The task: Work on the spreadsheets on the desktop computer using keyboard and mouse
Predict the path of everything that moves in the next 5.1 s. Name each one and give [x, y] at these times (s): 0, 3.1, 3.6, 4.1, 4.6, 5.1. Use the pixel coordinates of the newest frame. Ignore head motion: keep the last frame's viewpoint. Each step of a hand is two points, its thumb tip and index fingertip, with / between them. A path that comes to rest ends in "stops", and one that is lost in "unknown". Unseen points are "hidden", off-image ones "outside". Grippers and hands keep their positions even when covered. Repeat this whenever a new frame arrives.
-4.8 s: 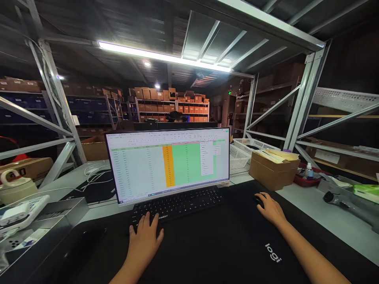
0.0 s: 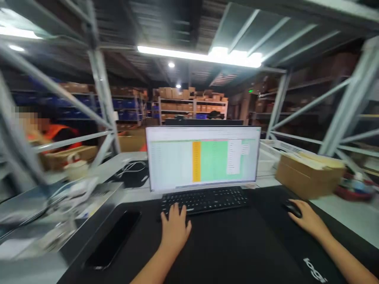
left hand: [185, 220]/[184, 206] [52, 213]/[29, 207] [143, 205]/[133, 189] [204, 240]/[206, 235] [186, 223]/[191, 229] [181, 217]/[174, 206]

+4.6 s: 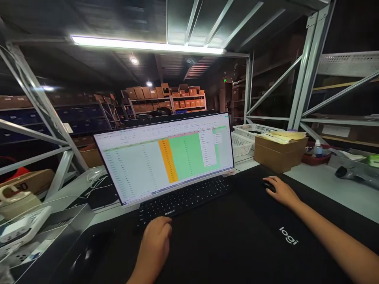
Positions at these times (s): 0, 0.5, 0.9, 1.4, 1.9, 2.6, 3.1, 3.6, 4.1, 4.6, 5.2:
left hand: [164, 229]/[171, 233] [162, 223]/[155, 213] stops

